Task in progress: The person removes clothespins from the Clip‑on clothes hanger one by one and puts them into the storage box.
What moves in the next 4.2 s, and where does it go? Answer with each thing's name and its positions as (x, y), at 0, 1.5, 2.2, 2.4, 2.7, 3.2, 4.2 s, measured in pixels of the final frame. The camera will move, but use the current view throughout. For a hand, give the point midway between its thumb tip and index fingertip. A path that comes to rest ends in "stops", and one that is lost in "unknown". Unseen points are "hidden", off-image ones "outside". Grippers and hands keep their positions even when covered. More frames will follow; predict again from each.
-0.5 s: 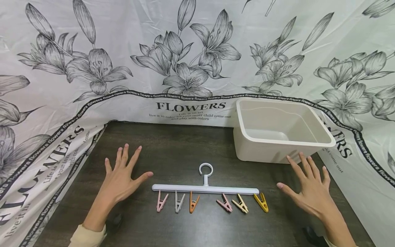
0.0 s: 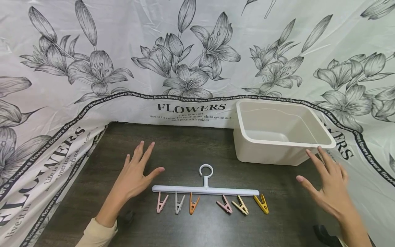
left hand: (155, 158) (200, 140) (223, 138) (229, 137) (236, 135) (242, 133) (241, 131)
right hand: (302, 166) (335, 137) (336, 134) (336, 136) (334, 138) stops

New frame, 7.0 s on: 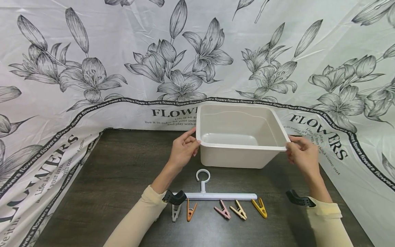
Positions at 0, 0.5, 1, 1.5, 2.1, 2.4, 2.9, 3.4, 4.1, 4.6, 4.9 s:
beige plastic storage box: (239, 135) (230, 135) (223, 134) (215, 133) (207, 132) stops
left hand: (196, 135) (187, 134) (179, 134) (170, 133) (161, 134) (159, 133) (157, 137) (159, 155) (174, 184) (179, 196) (178, 197)
right hand: (287, 141) (278, 140) (270, 139) (260, 138) (252, 138) (249, 138) (250, 138) (245, 159) (236, 184) (235, 196) (236, 199)

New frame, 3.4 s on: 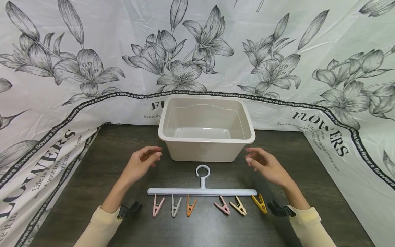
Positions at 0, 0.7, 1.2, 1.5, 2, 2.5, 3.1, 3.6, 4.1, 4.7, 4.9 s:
white clip-on hanger with clothespins: (202, 191) (202, 191) (203, 191) (203, 191) (202, 190) (201, 185) (201, 178) (202, 169) (198, 164) (195, 162) (195, 162)
bright yellow clothespin: (260, 204) (260, 204) (262, 208) (262, 208) (261, 207) (252, 198) (252, 188) (253, 179) (256, 166) (248, 167) (248, 165)
cream clothespin: (238, 207) (238, 207) (239, 207) (239, 206) (238, 205) (239, 200) (241, 191) (243, 182) (237, 174) (232, 171) (231, 171)
left hand: (158, 151) (173, 181) (178, 192) (178, 193) (177, 194) (174, 191) (176, 183) (180, 172) (179, 170) (176, 168) (176, 168)
right hand: (246, 155) (236, 181) (235, 192) (236, 195) (235, 193) (238, 188) (241, 180) (243, 172) (241, 163) (243, 155) (245, 154)

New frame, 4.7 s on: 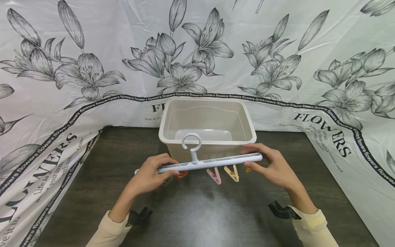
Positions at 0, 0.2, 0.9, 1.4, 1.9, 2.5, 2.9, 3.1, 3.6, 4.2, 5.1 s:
white clip-on hanger with clothespins: (196, 165) (195, 164) (193, 162) (192, 162) (191, 164) (190, 165) stops
bright yellow clothespin: (249, 169) (249, 167) (253, 160) (258, 160) (260, 161) (260, 162) (259, 162) (259, 161) (261, 160) (259, 159) (257, 163)
cream clothespin: (233, 174) (232, 173) (229, 169) (227, 170) (227, 172) (225, 172) (225, 172) (224, 172) (222, 172) stops
right hand: (244, 157) (246, 156) (245, 162) (250, 163) (252, 165) (251, 165) (251, 162) (250, 162) (253, 160) (251, 162) (249, 166)

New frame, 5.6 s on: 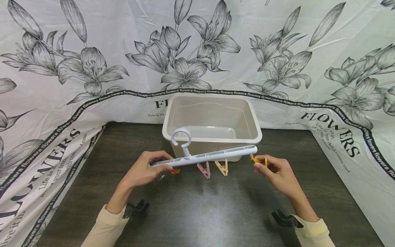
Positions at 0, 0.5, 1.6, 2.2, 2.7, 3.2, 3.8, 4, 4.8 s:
bright yellow clothespin: (260, 161) (264, 153) (264, 131) (259, 124) (251, 117) (244, 115) (214, 136) stops
right hand: (254, 164) (259, 155) (258, 134) (253, 125) (246, 119) (240, 117) (240, 116) (242, 117) (248, 127)

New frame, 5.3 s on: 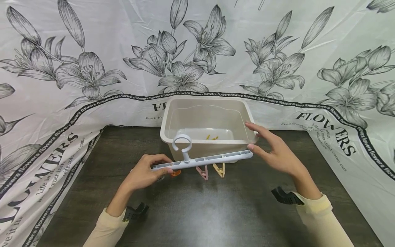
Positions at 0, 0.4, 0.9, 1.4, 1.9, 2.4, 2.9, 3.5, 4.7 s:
cream clothespin: (220, 170) (220, 169) (220, 166) (221, 165) (222, 165) (223, 164) (227, 163) stops
right hand: (247, 136) (251, 145) (251, 153) (235, 161) (223, 164) (221, 165) (227, 165) (228, 161) (229, 160)

